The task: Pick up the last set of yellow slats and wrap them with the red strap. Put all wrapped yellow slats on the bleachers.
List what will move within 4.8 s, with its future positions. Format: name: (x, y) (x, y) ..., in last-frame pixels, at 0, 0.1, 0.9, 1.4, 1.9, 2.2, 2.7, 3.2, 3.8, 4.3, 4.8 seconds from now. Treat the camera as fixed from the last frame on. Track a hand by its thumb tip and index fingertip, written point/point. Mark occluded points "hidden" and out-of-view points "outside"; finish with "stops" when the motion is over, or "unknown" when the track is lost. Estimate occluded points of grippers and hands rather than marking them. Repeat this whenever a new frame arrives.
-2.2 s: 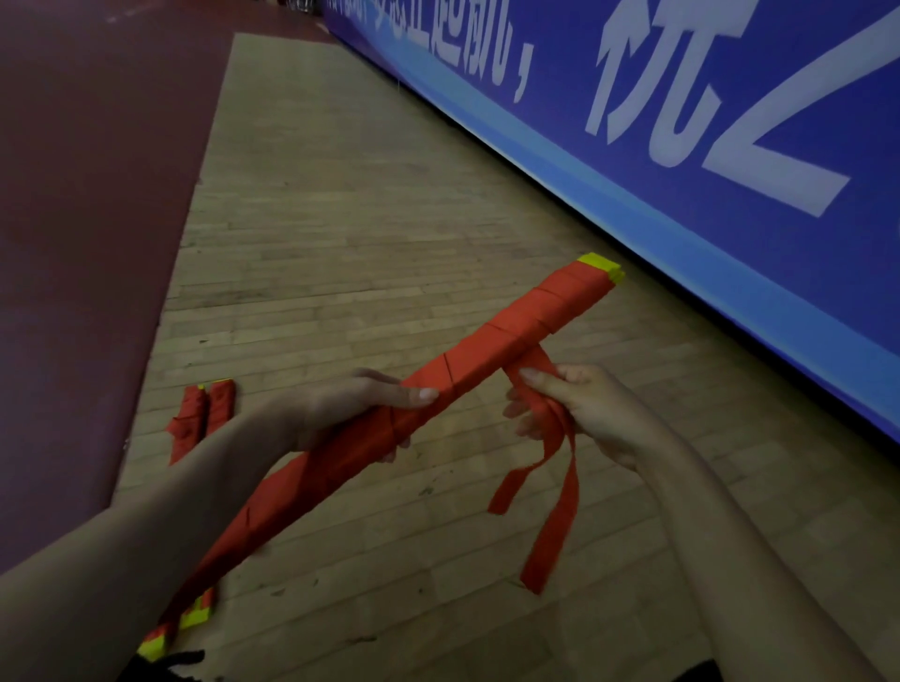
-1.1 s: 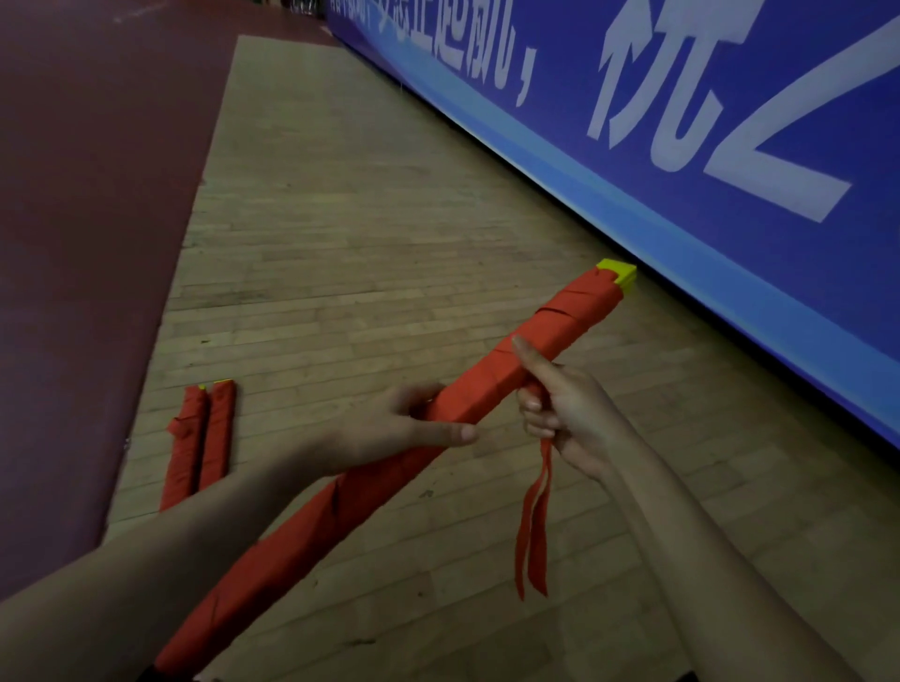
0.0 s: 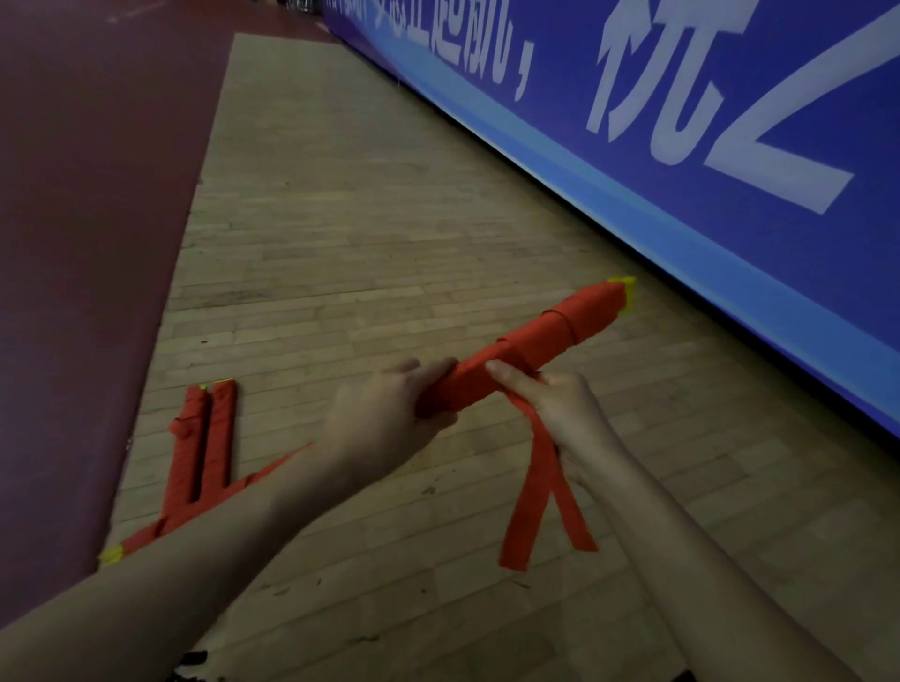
yellow slat bundle wrapped in red strap: (415, 404) (404, 412) (427, 417) (411, 418) (399, 419) (434, 423) (438, 417) (426, 417) (460, 425) (352, 414) (255, 490)
yellow slat bundle wrapped in red strap: (179, 482) (179, 482) (179, 482) (179, 482) (179, 482) (179, 482) (179, 482) (179, 482) (179, 482) (179, 482) (135, 471)
left hand: (456, 406)/(458, 346) (457, 398)/(468, 340) (446, 403)/(440, 429) (447, 416)/(441, 405) (444, 402)/(470, 353) (478, 446)/(470, 389) (471, 400)/(466, 399) (464, 409)/(464, 356) (450, 452)/(451, 440) (351, 423)/(347, 414) (181, 509)/(166, 504)
right hand: (481, 365)/(486, 390) (485, 350)/(489, 385) (507, 379)/(497, 380) (498, 379)/(506, 397) (497, 357)/(510, 371) (502, 359)/(531, 376) (506, 368)/(499, 366) (502, 348)/(490, 363) (491, 345)/(489, 348) (370, 350)/(368, 351) (250, 439)/(252, 436)

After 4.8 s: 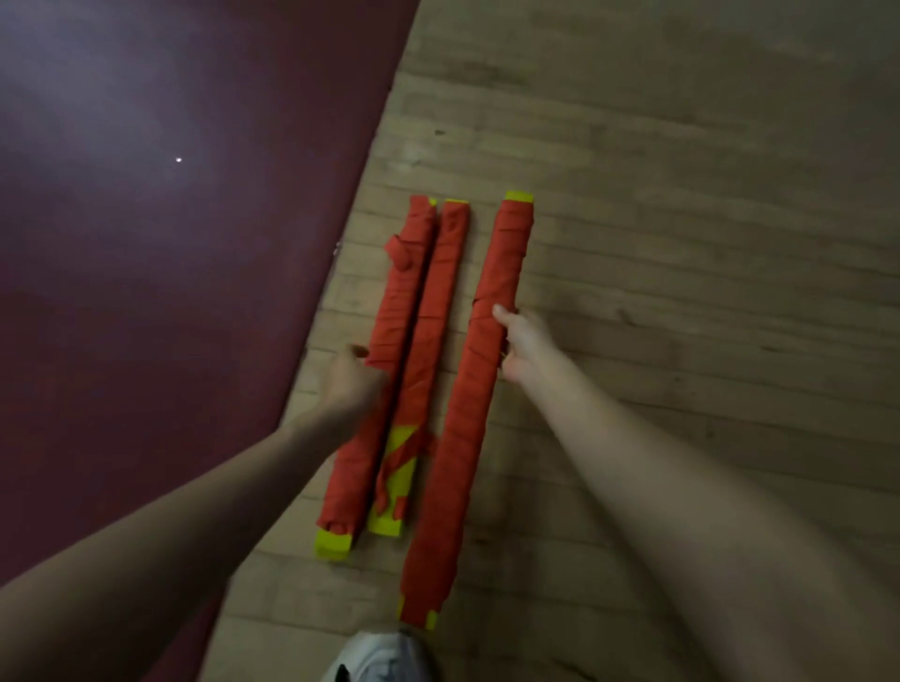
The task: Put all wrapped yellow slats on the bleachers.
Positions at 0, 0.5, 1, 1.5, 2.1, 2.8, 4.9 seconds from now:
yellow slat bundle wrapped in red strap: (474, 387) (425, 362) (433, 375) (473, 367) (731, 348) hidden hidden
yellow slat bundle wrapped in red strap: (380, 368) (357, 356) (362, 365) (439, 367) outside hidden hidden
left hand: (387, 377)/(369, 358) (377, 388)/(377, 398) (401, 393)/(398, 389) (457, 381)/(437, 358) (727, 391)/(689, 343) unknown
right hand: (487, 314)/(489, 309) (437, 292)/(440, 292) (421, 325)/(417, 329) (456, 344)/(452, 333) (731, 318)/(738, 311) unknown

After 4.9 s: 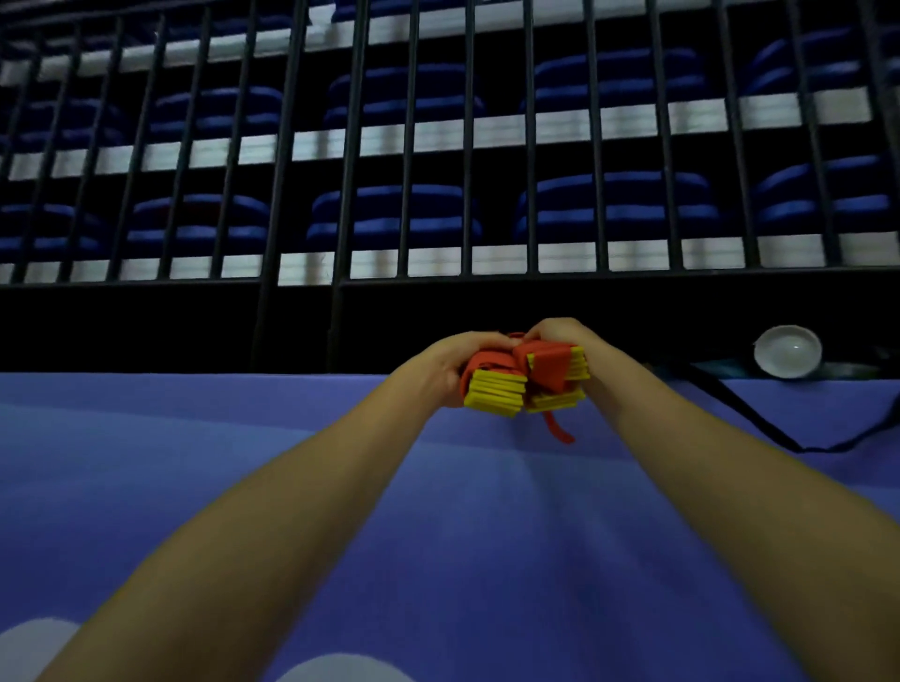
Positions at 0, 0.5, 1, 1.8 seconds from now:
yellow slat bundle wrapped in red strap: (554, 361) (553, 344) (566, 332) (568, 347)
yellow slat bundle wrapped in red strap: (494, 384) (498, 365) (502, 348) (509, 354)
yellow slat bundle wrapped in red strap: (554, 399) (554, 377) (547, 358) (543, 363)
right hand: (535, 350)/(533, 351) (542, 333)/(538, 337) (545, 307)/(537, 324) (554, 371)/(568, 328)

